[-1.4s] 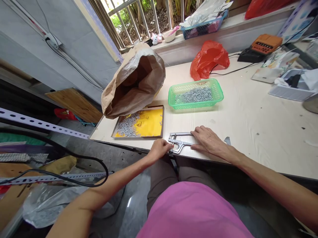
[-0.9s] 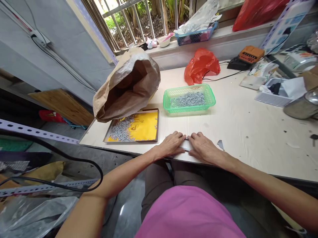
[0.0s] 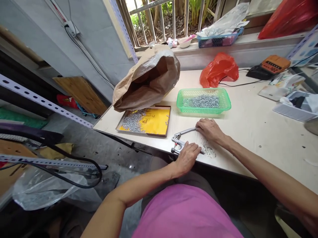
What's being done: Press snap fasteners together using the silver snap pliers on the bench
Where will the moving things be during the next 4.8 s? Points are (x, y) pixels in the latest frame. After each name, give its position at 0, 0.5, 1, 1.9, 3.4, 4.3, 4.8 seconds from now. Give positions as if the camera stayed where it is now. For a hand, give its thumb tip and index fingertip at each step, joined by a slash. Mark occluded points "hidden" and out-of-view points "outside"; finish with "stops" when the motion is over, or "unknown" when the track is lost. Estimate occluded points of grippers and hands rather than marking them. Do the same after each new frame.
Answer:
silver snap pliers: (184, 141) (184, 142) (181, 145) (185, 143) (193, 143) (193, 140) (184, 144)
left hand: (197, 154)/(202, 153) (185, 167)/(188, 165) (141, 119)/(141, 121) (178, 145)/(174, 150) (192, 150)/(196, 138) (194, 145)/(193, 141) unknown
right hand: (197, 129)/(196, 130) (169, 145)/(170, 148) (195, 107)/(193, 102) (197, 150)/(193, 150) (198, 150)/(195, 137) (198, 143)/(199, 140) (181, 139)/(180, 140)

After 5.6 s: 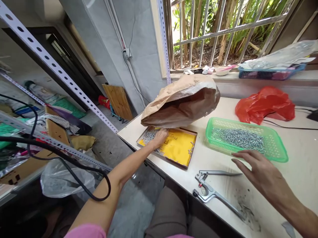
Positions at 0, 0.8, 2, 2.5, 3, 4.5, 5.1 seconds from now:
silver snap pliers: (213, 189) (213, 189) (213, 189) (213, 189) (212, 184) (215, 184) (226, 186)
left hand: (167, 136)/(168, 138) (166, 149)/(167, 153) (175, 145)/(174, 146) (169, 142)/(169, 143) (202, 180)/(201, 184) (209, 189)/(206, 181) (227, 193)/(221, 184)
right hand: (236, 161)/(233, 156) (202, 165)/(199, 165) (173, 147)/(174, 151) (178, 139)/(174, 138) (225, 195)/(219, 184) (227, 195)/(228, 184) (232, 192)/(232, 193)

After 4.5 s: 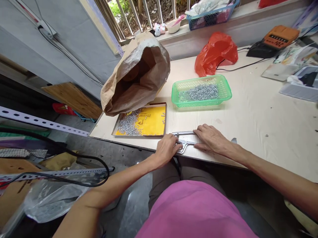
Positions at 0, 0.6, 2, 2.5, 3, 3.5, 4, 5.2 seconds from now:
silver snap pliers: (186, 140) (193, 138) (181, 146) (185, 141) (186, 142) (186, 141) (189, 141) (185, 141)
left hand: (182, 145)/(179, 142) (195, 142)/(191, 138) (140, 131)/(141, 134) (168, 139)/(168, 141) (179, 146)/(175, 151) (179, 147)/(174, 152) (187, 147)/(184, 139) (202, 154)/(204, 150)
right hand: (195, 144)/(196, 136) (198, 140)/(199, 141) (182, 105)/(182, 103) (195, 147)/(193, 146) (197, 146)/(197, 149) (196, 149)/(193, 127) (197, 146)/(197, 137) (194, 128)/(191, 128)

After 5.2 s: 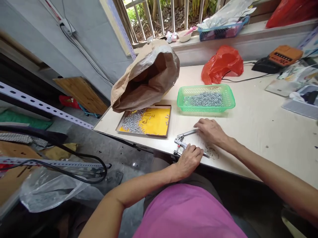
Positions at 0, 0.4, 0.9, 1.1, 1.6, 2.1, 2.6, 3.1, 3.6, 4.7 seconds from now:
silver snap pliers: (186, 143) (185, 143) (182, 142) (182, 142) (186, 144) (186, 144) (185, 143) (187, 143) (195, 143) (184, 143)
left hand: (201, 157)/(204, 154) (157, 136)/(158, 135) (148, 118)/(149, 121) (147, 116)/(148, 119) (177, 145)/(177, 147) (178, 147)/(176, 149) (177, 148)/(174, 151) (182, 148)/(180, 141) (196, 149)/(193, 141) (193, 172)/(196, 169)
right hand: (196, 131)/(193, 132) (174, 150)/(175, 153) (199, 101)/(196, 95) (189, 136)/(186, 134) (195, 150)/(195, 151) (195, 150)/(195, 152) (195, 152)/(195, 131) (196, 149)/(193, 136) (199, 147)/(200, 145) (170, 145)/(172, 148)

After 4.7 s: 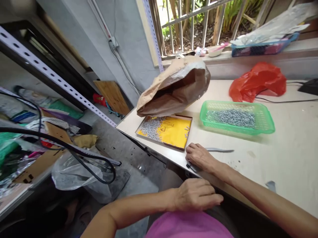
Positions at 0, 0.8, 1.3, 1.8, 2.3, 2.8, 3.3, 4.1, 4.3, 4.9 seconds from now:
silver snap pliers: (204, 159) (202, 158) (204, 158) (207, 160) (207, 159) (217, 162) (219, 163) (207, 161) (205, 159) (203, 162)
left hand: (213, 196)/(217, 193) (161, 128)/(162, 132) (196, 158)/(191, 162) (199, 166)/(192, 166) (199, 165)/(191, 167) (217, 171)/(222, 156) (218, 168)/(216, 163) (226, 209)/(229, 205) (194, 176)/(198, 174) (159, 127)/(159, 129)
right hand: (187, 158)/(189, 161) (216, 144)/(212, 140) (216, 170)/(213, 169) (219, 170)/(216, 166) (217, 170)/(219, 151) (222, 173)/(222, 158) (223, 168)/(225, 167) (194, 163)/(194, 167) (190, 164)/(190, 166) (191, 164)/(189, 166)

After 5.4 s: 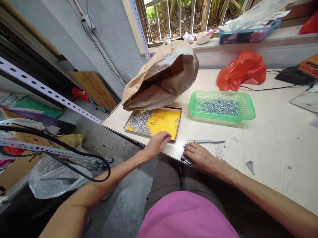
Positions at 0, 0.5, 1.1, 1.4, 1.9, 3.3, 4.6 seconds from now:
silver snap pliers: (196, 149) (200, 150) (208, 145) (207, 144) (208, 147) (207, 150) (215, 150)
left hand: (170, 139)/(170, 138) (185, 159)/(186, 159) (186, 148)/(186, 149) (183, 148)/(181, 148) (195, 149)/(193, 150) (201, 160)/(193, 161) (212, 156)/(214, 144)
right hand: (188, 155)/(184, 157) (211, 160)/(206, 156) (193, 154)/(194, 156) (190, 154)/(190, 154) (226, 118)/(223, 112) (218, 157)/(217, 149) (220, 158)/(219, 146)

